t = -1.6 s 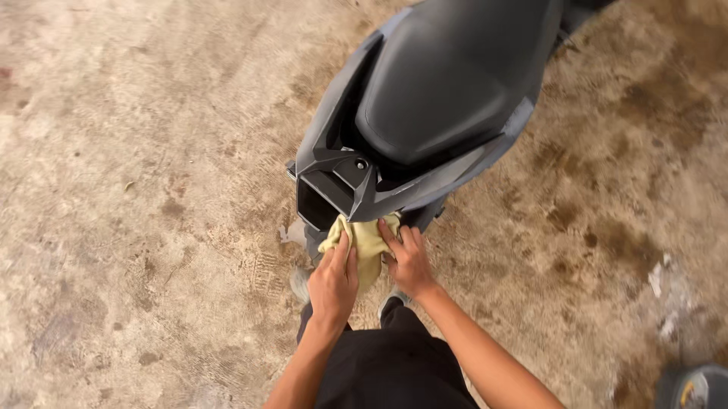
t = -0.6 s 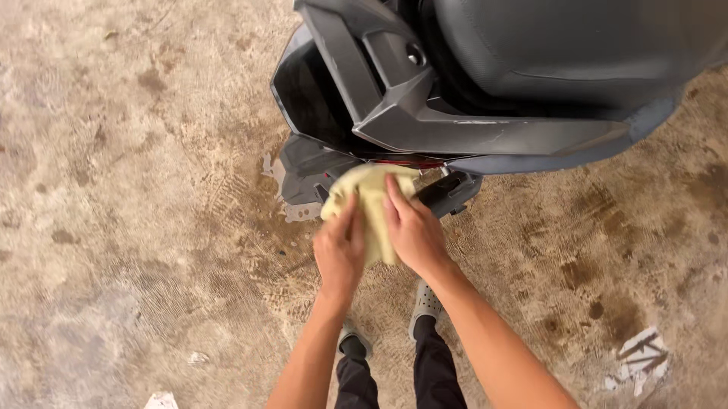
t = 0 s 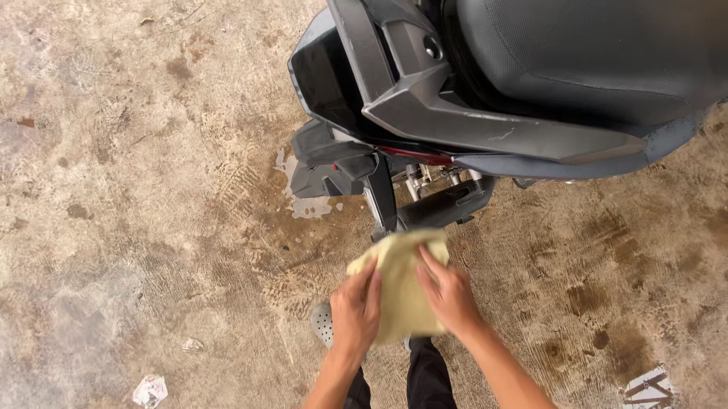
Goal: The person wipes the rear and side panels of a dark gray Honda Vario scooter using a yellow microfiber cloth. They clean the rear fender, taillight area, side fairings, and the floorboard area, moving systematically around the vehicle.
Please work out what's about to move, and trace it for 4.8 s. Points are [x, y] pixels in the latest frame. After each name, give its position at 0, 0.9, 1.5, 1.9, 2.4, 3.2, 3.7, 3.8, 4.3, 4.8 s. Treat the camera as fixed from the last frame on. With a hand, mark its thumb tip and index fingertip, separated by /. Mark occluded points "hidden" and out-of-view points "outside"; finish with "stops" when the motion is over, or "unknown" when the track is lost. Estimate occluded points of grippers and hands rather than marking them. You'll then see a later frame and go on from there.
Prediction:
yellow microfiber cloth: [400, 284] [423, 314] [452, 284] [437, 239] [444, 240] [468, 245] [456, 242] [478, 249] [452, 239] [500, 243]
left hand: [379, 275]/[376, 260] [398, 308]/[388, 291] [428, 294]/[425, 279] [415, 255]/[416, 243] [430, 249]/[433, 236] [442, 254]/[437, 239] [432, 256]/[430, 244] stops
right hand: [418, 269]/[418, 247] [446, 294]/[443, 273] [484, 277]/[480, 264] [449, 244]/[458, 225] [434, 259]/[449, 226] [459, 255]/[461, 238] [454, 249]/[449, 237] [476, 247]/[471, 237] [446, 258]/[456, 235] [525, 239]/[515, 223]

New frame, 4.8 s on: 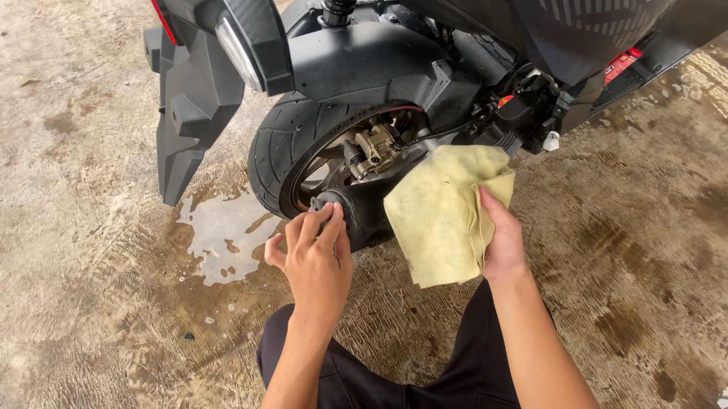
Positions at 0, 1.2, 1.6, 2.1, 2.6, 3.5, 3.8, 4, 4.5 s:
yellow microfiber cloth: [448, 211] [489, 108] [460, 87] [467, 75] [363, 71] [376, 76] [451, 75] [385, 78] [449, 82]
left hand: [338, 229]/[336, 208] [431, 145]/[409, 113] [422, 130]/[406, 96] [390, 112]/[383, 67] [350, 133]/[345, 101] [361, 121]/[371, 89] [395, 150]/[391, 130] [418, 144]/[415, 131] [413, 102]/[413, 72]
right hand: [482, 188]/[461, 177] [491, 111]/[487, 92] [477, 100]/[475, 49] [476, 89]/[471, 56] [367, 102]/[354, 52] [374, 86]/[374, 43] [444, 89]/[432, 51] [375, 98]/[363, 58] [436, 104]/[434, 75]

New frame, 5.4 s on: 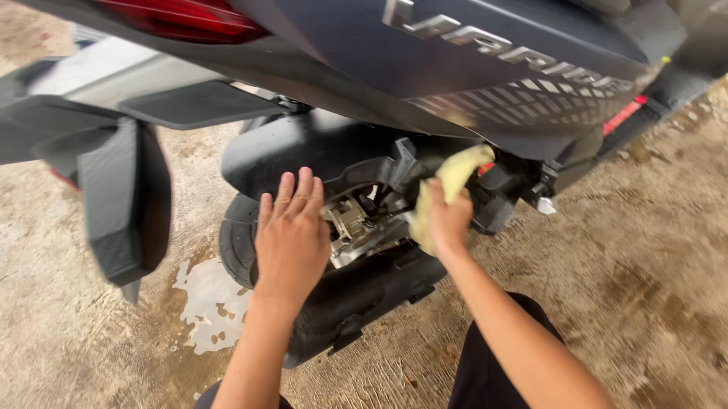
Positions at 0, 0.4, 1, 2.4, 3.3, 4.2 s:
yellow microfiber cloth: [448, 191] [447, 188] [511, 199] [517, 227] [479, 198] [530, 203]
left hand: [315, 216]/[313, 179] [316, 220]/[317, 179] [357, 219]/[345, 179] [515, 260]/[492, 232] [528, 229]/[502, 205] [581, 257]/[565, 238]
right hand: [429, 186]/[434, 185] [443, 179]/[445, 173] [519, 221]/[508, 177] [536, 256]/[510, 234] [517, 230]/[483, 198] [522, 240]/[508, 218]

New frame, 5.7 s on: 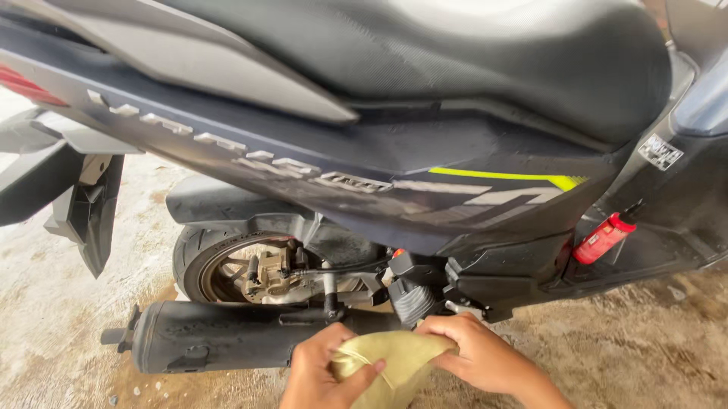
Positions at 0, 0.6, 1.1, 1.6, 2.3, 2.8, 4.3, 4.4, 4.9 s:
yellow microfiber cloth: [392, 364] [332, 192] [438, 272] [397, 338] [366, 374] [352, 383] [268, 269] [247, 249] [104, 114]
left hand: [380, 362]/[364, 352] [311, 185]/[295, 215] [468, 332]/[454, 312] [381, 312]/[386, 265] [337, 314]/[346, 312] [318, 332]/[335, 324] [212, 261]/[230, 248] [186, 234]/[206, 225] [131, 130]/[83, 113]
right hand: [429, 362]/[418, 341] [390, 224]/[373, 195] [515, 294]/[477, 268] [418, 364]/[441, 327] [405, 321]/[384, 327] [412, 369]/[383, 394] [292, 314]/[354, 233] [274, 269]/[310, 223] [126, 109]/[34, 59]

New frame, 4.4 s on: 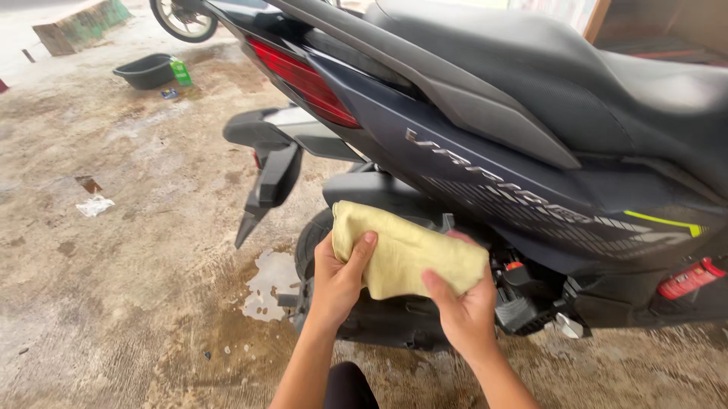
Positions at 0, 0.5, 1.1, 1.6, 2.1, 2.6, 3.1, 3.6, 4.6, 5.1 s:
yellow microfiber cloth: [407, 253] [336, 144] [265, 97] [309, 126] [492, 233] [484, 198] [510, 253] [579, 199] [598, 180] [715, 213]
left hand: [369, 235]/[375, 230] [339, 155]/[307, 138] [274, 109]/[253, 98] [315, 138]/[309, 128] [487, 230]/[469, 210] [471, 200]/[454, 183] [493, 248]/[485, 235] [557, 197]/[559, 175] [572, 169]/[578, 161] [706, 234]/[710, 222]
right hand: [426, 271]/[453, 241] [360, 145]/[330, 110] [274, 98]/[264, 63] [328, 134]/[318, 113] [524, 233]/[520, 217] [522, 205]/[528, 186] [536, 249]/[536, 237] [599, 189]/[601, 165] [624, 173]/[622, 161] [712, 218]/[719, 202]

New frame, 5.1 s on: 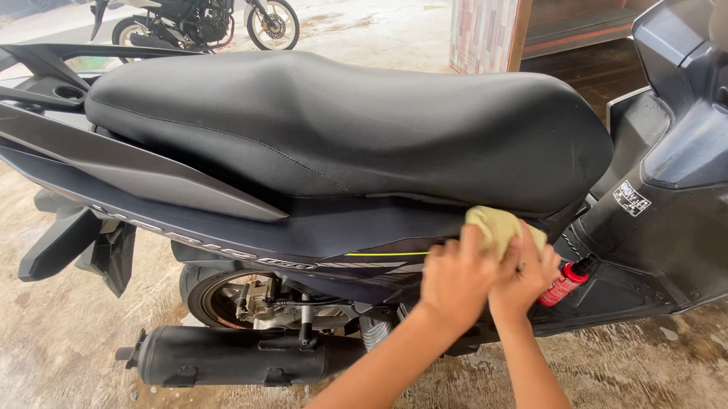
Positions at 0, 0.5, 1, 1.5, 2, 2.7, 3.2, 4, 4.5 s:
yellow microfiber cloth: [503, 232] [394, 255] [353, 281] [377, 241] [490, 225] [359, 321] [363, 328] [421, 361] [426, 329]
left hand: [489, 256]/[489, 244] [363, 265]/[365, 245] [336, 294]/[338, 276] [355, 247]/[354, 232] [489, 242]/[480, 233] [332, 337]/[340, 323] [333, 327]/[340, 315] [400, 362]/[406, 349] [410, 336]/[415, 322]
right hand: [509, 235]/[514, 219] [426, 244]/[424, 222] [375, 275]/[376, 261] [409, 213]/[430, 216] [512, 221]/[519, 227] [389, 324]/[394, 325] [390, 327]/[395, 329] [446, 361]/[451, 362] [451, 316]/[458, 314]

